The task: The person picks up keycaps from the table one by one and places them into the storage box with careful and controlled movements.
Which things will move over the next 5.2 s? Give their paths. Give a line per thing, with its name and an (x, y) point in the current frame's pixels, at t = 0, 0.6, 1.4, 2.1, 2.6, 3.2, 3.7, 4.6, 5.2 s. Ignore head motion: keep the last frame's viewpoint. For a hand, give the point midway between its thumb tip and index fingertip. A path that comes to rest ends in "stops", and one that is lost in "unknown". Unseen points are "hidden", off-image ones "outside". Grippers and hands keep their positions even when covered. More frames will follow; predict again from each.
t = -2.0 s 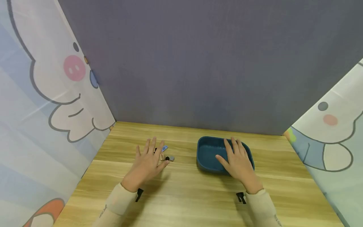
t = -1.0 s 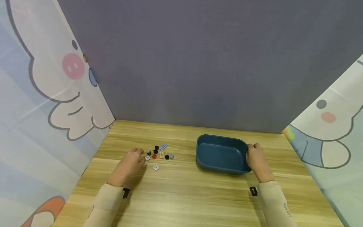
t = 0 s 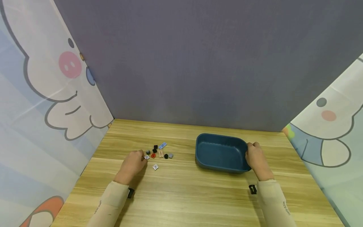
white square keycap: (146, 157) (147, 153) (180, 138) (209, 148) (207, 152) (204, 156) stops
left hand: (142, 164) (143, 160) (178, 142) (209, 151) (211, 154) (203, 149) (179, 143) (157, 149) (156, 152)

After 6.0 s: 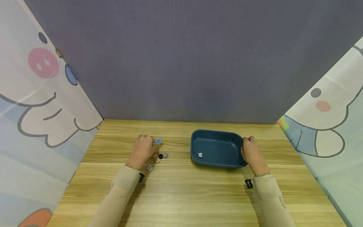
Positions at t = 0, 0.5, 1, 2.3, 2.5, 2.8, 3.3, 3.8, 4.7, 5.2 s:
long blue keycap: (158, 141) (167, 136) (187, 137) (215, 158) stops
left hand: (152, 149) (163, 142) (182, 143) (216, 155) (215, 155) (213, 154) (194, 149) (165, 147) (136, 156) (138, 154)

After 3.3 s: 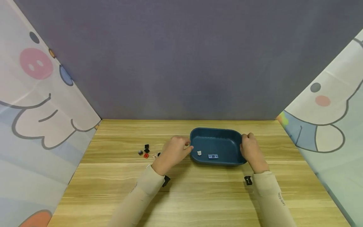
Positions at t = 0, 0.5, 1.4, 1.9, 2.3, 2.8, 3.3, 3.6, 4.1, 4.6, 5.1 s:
black square keycap: (140, 152) (140, 152) (140, 152) (141, 151) (141, 151) (141, 147) (159, 142) (174, 141) (197, 147) (200, 152) (202, 157)
left hand: (192, 148) (163, 146) (135, 155) (136, 154) (137, 154) (137, 151) (156, 145) (173, 145) (197, 150) (200, 153) (190, 151)

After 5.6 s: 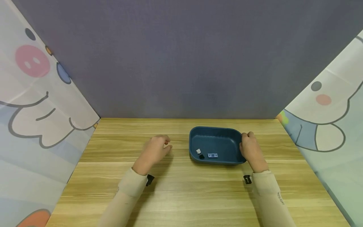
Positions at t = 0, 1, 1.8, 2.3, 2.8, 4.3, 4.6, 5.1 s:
long beige keycap: (155, 157) (155, 157) (155, 156) (155, 156) (157, 150) (209, 141) (209, 149) (209, 149)
left hand: (170, 147) (152, 163) (150, 163) (151, 161) (155, 153) (208, 144) (208, 145) (197, 145)

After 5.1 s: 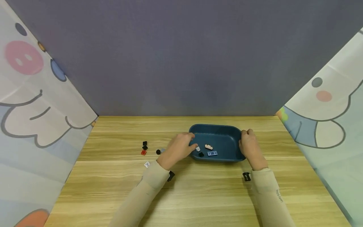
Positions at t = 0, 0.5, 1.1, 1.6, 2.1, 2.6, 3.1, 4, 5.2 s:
black rounded keycap: (158, 152) (158, 152) (158, 152) (158, 152) (158, 151) (159, 146) (174, 139) hidden (193, 147)
left hand: (196, 143) (175, 144) (153, 155) (154, 159) (155, 159) (156, 154) (174, 144) (196, 143) (157, 143)

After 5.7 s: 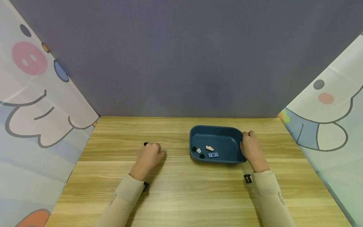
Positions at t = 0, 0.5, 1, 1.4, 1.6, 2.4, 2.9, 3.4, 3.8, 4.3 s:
gray keycap: (164, 151) (165, 151) (165, 150) (172, 144) (179, 141) (195, 146) (205, 150) stops
left hand: (159, 156) (161, 158) (161, 155) (169, 150) (178, 147) (196, 154) (190, 154) (171, 152) (150, 152) (139, 160)

